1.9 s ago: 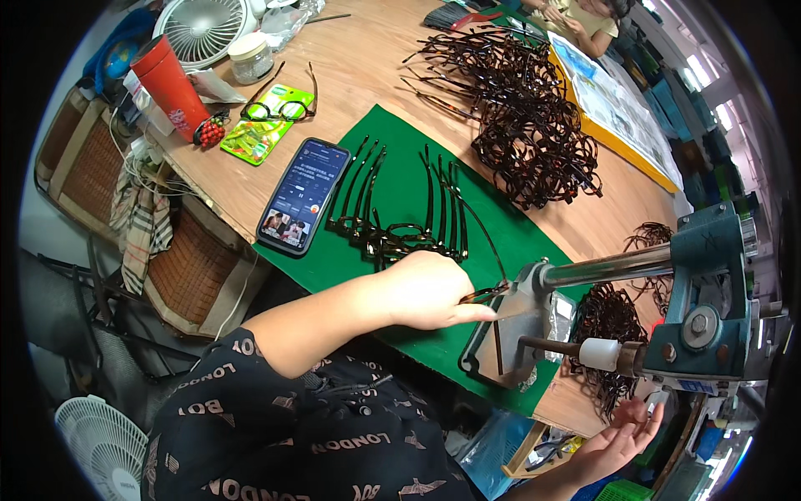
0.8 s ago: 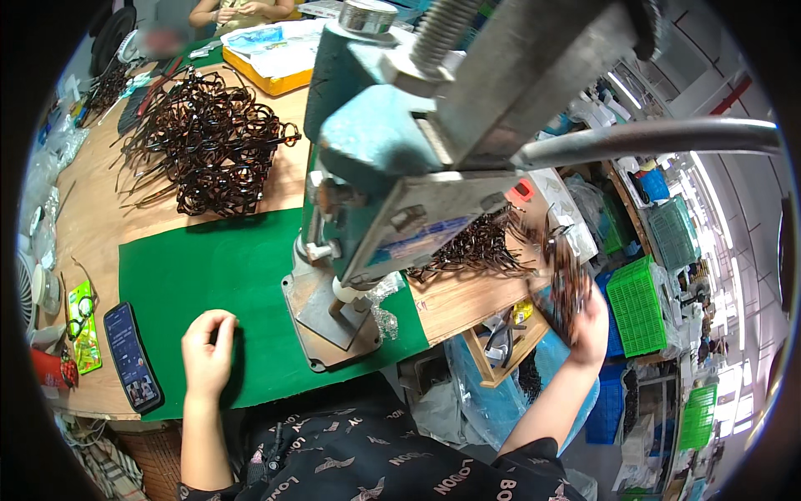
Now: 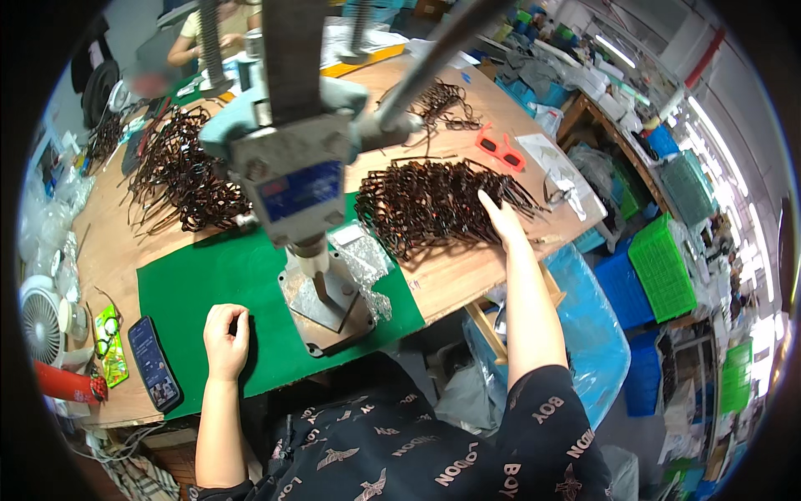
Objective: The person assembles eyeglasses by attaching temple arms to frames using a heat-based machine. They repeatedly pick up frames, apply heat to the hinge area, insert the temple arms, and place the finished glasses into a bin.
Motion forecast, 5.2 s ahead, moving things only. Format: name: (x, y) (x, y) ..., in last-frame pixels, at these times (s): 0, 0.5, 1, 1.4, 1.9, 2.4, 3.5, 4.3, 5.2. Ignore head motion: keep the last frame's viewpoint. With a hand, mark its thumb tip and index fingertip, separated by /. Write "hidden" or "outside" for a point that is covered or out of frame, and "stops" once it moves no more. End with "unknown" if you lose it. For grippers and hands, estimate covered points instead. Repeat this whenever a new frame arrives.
large bundle of nested eyeglass frames: (432, 204) (462, 216) (474, 197) (466, 198) (491, 198) (512, 198) (571, 185) (593, 341) hidden
left hand: (243, 314)/(242, 315) (262, 327)/(263, 325) (476, 229)/(445, 188) (476, 234)/(453, 194) (440, 208)/(385, 190) (450, 214)/(408, 179) (551, 225)/(543, 160) (573, 332)/(566, 311) (509, 380)/(518, 356)
right hand: (481, 194)/(484, 194) (465, 196)/(484, 194) (467, 199)/(482, 198) (470, 199)/(484, 199) (464, 206)/(483, 201) (485, 212)/(491, 206) (578, 255)/(602, 226) (582, 356)/(583, 367) (494, 284)/(499, 262)

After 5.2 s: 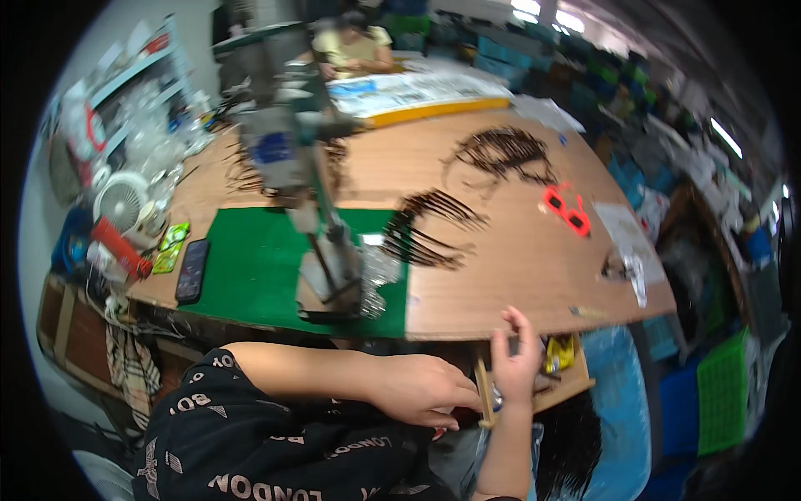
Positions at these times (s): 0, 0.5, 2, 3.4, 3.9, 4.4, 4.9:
tangled pile of tortoiseshell eyeglass frames: (282, 165) (282, 165) (290, 159) (224, 202) stops
round tortoiseshell eyeglass frame: hidden hidden hidden (232, 325) (230, 297) (242, 253) (255, 259)
left hand: (451, 427)/(477, 409) (281, 188)/(276, 149) (338, 200)/(339, 199) (206, 262)/(203, 238) (210, 312)/(238, 304) (224, 286)/(239, 251) (236, 296)/(252, 259)
right hand: (498, 332)/(512, 311) (397, 236)/(414, 203) (434, 327)/(448, 293) (282, 296)/(272, 288) (392, 296)/(397, 281) (400, 331)/(405, 328) (402, 335)/(404, 330)

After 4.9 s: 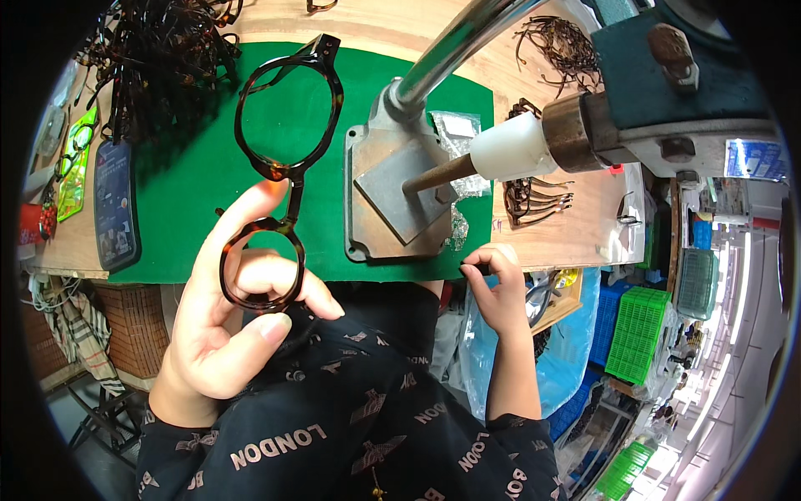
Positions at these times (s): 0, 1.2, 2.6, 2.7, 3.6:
round tortoiseshell eyeglass frame: (285, 200) (299, 199) (380, 179) (380, 178) (399, 168)
left hand: (281, 322)/(263, 190) (289, 321)/(274, 180) (378, 309)/(377, 175) (378, 309)/(377, 175) (397, 307)/(400, 164)
right hand: (469, 264)/(474, 260) (462, 259)/(466, 256) (389, 304)/(401, 295) (389, 304)/(402, 296) (408, 295)/(419, 278)

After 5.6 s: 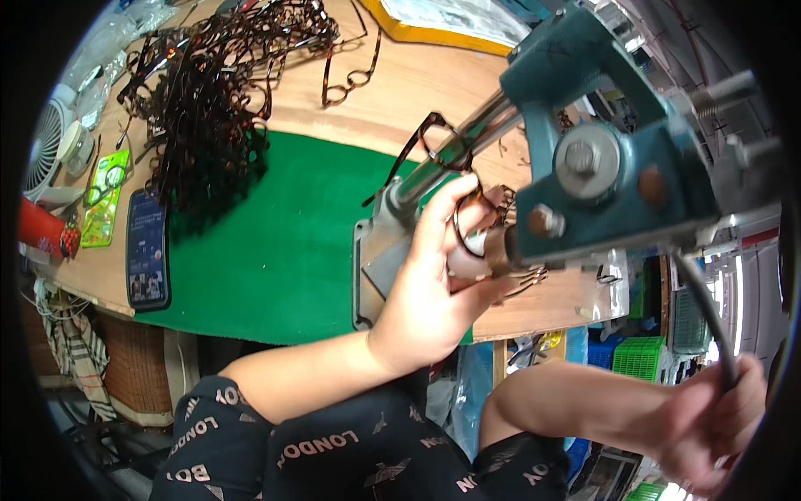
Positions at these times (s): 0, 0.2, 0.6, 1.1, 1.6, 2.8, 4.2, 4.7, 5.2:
round tortoiseshell eyeglass frame: (463, 182) (446, 181) (349, 209) (319, 331) (355, 366) (384, 383) (486, 307) (497, 316) (458, 270)
metal press lever with red knob: (708, 313) hidden hidden hidden hidden hidden (783, 248) (765, 256) (750, 262)
left hand: (508, 273)/(462, 162) (477, 285)/(438, 157) (357, 309)/(334, 197) (355, 395)/(365, 391) (399, 384)/(408, 358) (419, 395)/(422, 400) (527, 278)/(519, 330) (529, 279)/(533, 328) (495, 279)/(483, 329)

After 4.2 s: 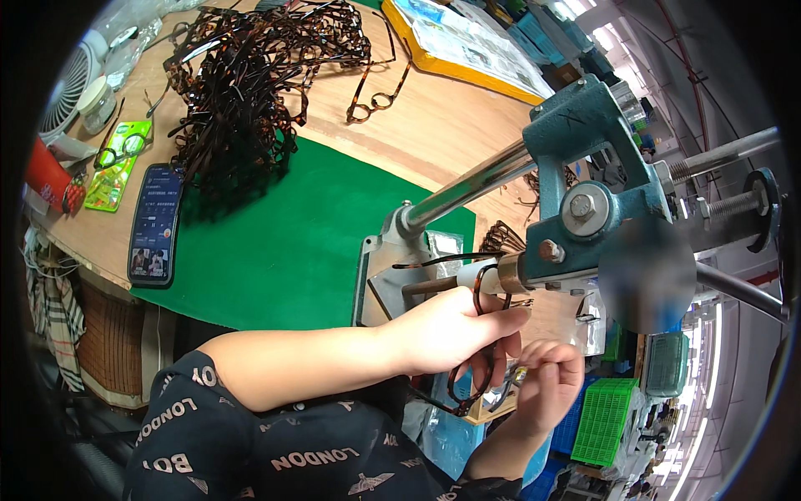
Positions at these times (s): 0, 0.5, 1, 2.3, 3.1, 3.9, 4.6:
round tortoiseshell eyeglass frame: (486, 332) (493, 340) (466, 298) (316, 286) stops
round tortoiseshell eyeglass frame: (372, 104) (372, 104) (372, 104) (372, 104) (336, 301) (347, 298) (328, 268)
metal press lever with red knob: (745, 292) (729, 301) (716, 308) (727, 280) stops
left hand: (523, 310)/(511, 354) (524, 311)/(523, 353) (495, 309)/(480, 351) (389, 212)/(372, 194) (427, 329)/(402, 202) (352, 377)/(356, 285) (349, 371)/(329, 251)

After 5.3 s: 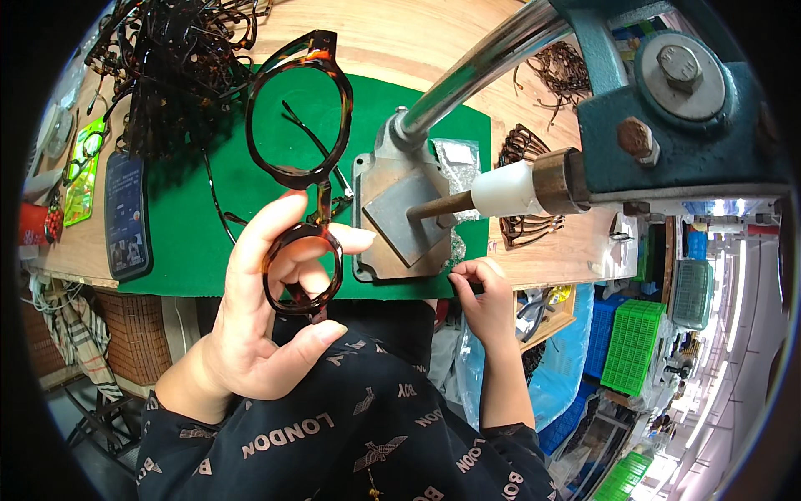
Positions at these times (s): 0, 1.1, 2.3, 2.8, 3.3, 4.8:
round tortoiseshell eyeglass frame: (315, 204) (396, 226) (394, 217) stops
left hand: (336, 334)/(290, 188) (400, 326)/(419, 214) (407, 324)/(414, 207) (415, 322)/(416, 202) (413, 325)/(414, 201) (417, 331)/(418, 200)
right hand: (454, 276)/(461, 275) (417, 326)/(430, 316) (422, 312)/(433, 305) (425, 309)/(435, 301) (425, 308)/(431, 300) (431, 311)/(438, 290)

